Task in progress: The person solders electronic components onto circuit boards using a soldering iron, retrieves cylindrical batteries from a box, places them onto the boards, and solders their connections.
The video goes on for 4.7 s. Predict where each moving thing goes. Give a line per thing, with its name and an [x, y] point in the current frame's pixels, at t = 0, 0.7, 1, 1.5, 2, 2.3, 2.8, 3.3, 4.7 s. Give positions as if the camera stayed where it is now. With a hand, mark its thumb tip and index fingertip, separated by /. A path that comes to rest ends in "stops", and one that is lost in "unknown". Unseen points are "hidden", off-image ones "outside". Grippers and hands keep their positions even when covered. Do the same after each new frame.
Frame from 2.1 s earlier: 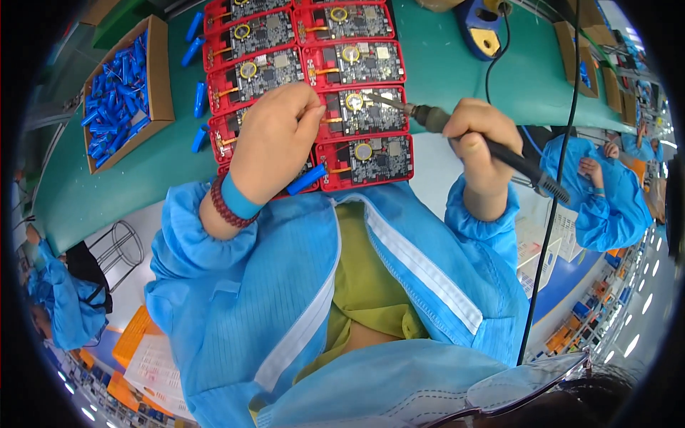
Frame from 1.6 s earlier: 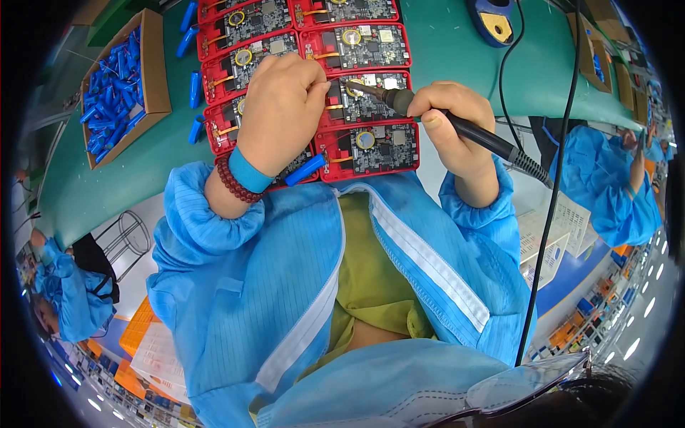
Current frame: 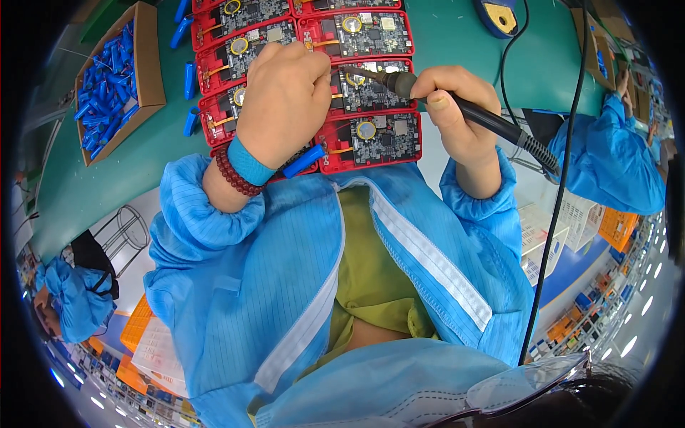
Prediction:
black soldering iron: [449, 101] [463, 94] [506, 89] [498, 84] [503, 93] [498, 96] [370, 69] [394, 94] [388, 97]
blue cylindrical battery: hidden hidden hidden hidden hidden [109, 98] [311, 72] hidden hidden
left hand: [323, 74]/[322, 74] [322, 71]/[315, 72] [206, 60]/[206, 54] [110, 101]/[103, 105] [68, 99]/[70, 97] [71, 82]/[81, 75] [240, 11]/[259, 12] [350, 86]/[357, 87] [343, 80]/[351, 73]
right hand: [424, 96]/[419, 92] [455, 94]/[443, 87] [528, 91]/[501, 73] [517, 83]/[492, 67] [516, 89]/[491, 73] [505, 97]/[485, 80] [331, 83]/[341, 48] [372, 98]/[377, 74] [377, 100]/[364, 74]

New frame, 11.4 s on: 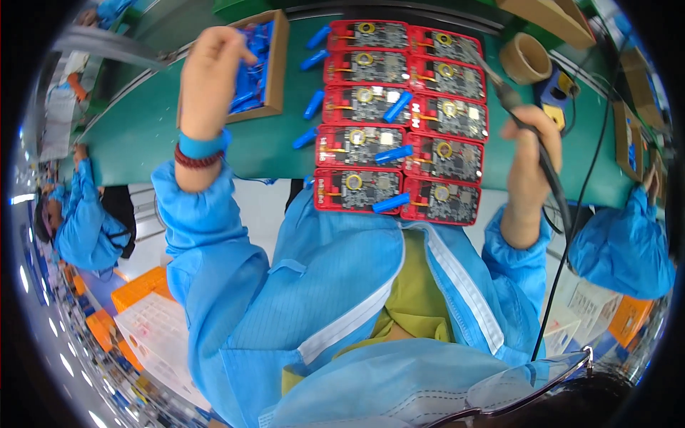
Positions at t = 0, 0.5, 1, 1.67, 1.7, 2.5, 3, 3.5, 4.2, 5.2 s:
black soldering iron: hidden hidden [463, 135] [476, 149] [483, 146] [607, 45] [520, 78] [506, 84] stops
blue cylindrical battery: hidden [418, 98] [424, 105] [436, 100] [441, 99] hidden hidden hidden hidden hidden
left hand: [237, 39]/[242, 39] [420, 110]/[425, 102] [420, 116]/[419, 110] [433, 123]/[439, 121] [439, 124]/[447, 123] [384, 61]/[379, 63] [416, 42]/[410, 43] [416, 60]/[412, 60] [418, 58]/[411, 57] [420, 60]/[419, 59]

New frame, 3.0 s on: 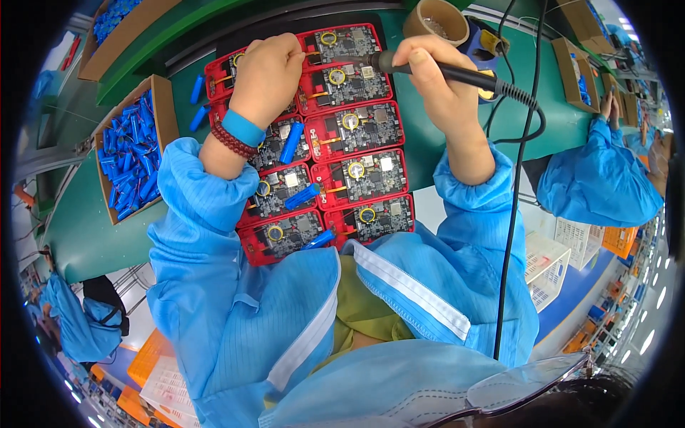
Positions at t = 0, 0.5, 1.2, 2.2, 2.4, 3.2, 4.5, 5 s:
black soldering iron: [428, 67] [412, 78] [416, 80] [412, 79] [421, 79] [454, 78] [346, 143] [385, 138]
blue cylindrical battery: hidden hidden hidden hidden hidden hidden [289, 167] [338, 140]
left hand: [301, 54]/[296, 57] [308, 73]/[304, 74] [310, 70]/[302, 71] [312, 72]/[311, 70] unknown
right hand: [407, 55]/[396, 60] [389, 68]/[383, 72] [394, 71]/[386, 70] [383, 70]/[377, 72] [400, 68]/[388, 68] [466, 84]/[443, 61] [315, 173]/[307, 130] [352, 145]/[356, 118]

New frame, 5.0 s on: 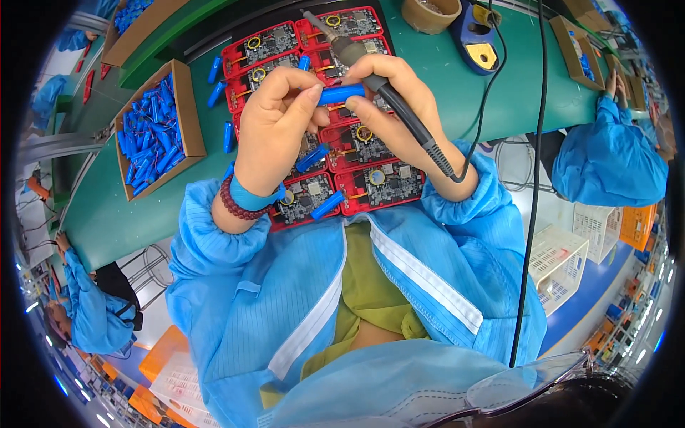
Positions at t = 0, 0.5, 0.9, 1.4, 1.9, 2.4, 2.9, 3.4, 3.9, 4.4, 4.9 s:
black soldering iron: [383, 89] [379, 98] [384, 95] [387, 100] [376, 106] outside outside [405, 1] [391, 6] stops
blue cylindrical battery: [340, 94] [347, 133] hidden hidden hidden hidden hidden hidden hidden hidden hidden
left hand: [319, 90]/[321, 84] [338, 106]/[334, 103] [334, 102]/[323, 101] [338, 107]/[333, 103] [342, 104]/[341, 100] [265, 62]/[266, 65] [280, 41]/[275, 45] [309, 19]/[303, 21] [311, 21]/[307, 23] stops
right hand: [354, 100]/[354, 69] [353, 99]/[345, 80] [357, 99]/[354, 81] [360, 101]/[360, 77] [362, 114]/[351, 91] outside outside outside/[372, 6] outside/[361, 11] outside/[363, 11] outside/[365, 3]

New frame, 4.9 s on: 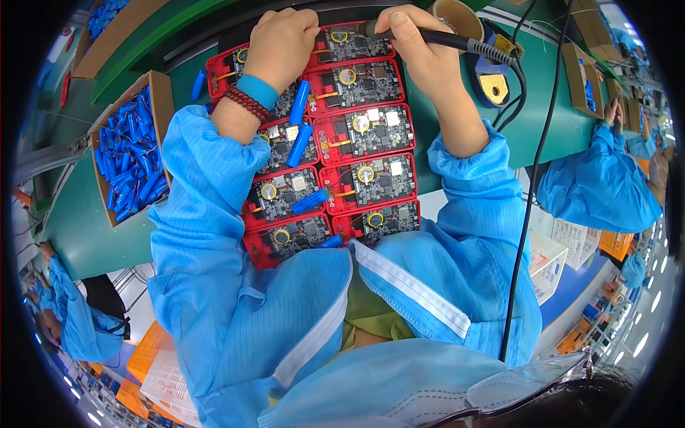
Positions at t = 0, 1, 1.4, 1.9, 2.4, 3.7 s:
black soldering iron: [417, 33] [426, 35] [430, 36] [549, 138] [602, 232] [531, 78]
blue cylindrical battery: [310, 200] [310, 200] [310, 200] [310, 200] [310, 200] [314, 167]
blue cylindrical battery: [300, 144] [300, 144] [300, 144] [300, 144] [300, 144] [302, 122]
blue cylindrical battery: [300, 103] [300, 103] [300, 103] [300, 103] [300, 103] [300, 89]
tray of red-cased circuit boards: [316, 141] [316, 141] [316, 141] [316, 141] [316, 141] [321, 126]
left hand: [312, 27]/[309, 27] [313, 30]/[311, 27] [316, 28]/[313, 26] [308, 28]/[303, 29] [231, 92]/[230, 84] [273, 245]/[273, 230]

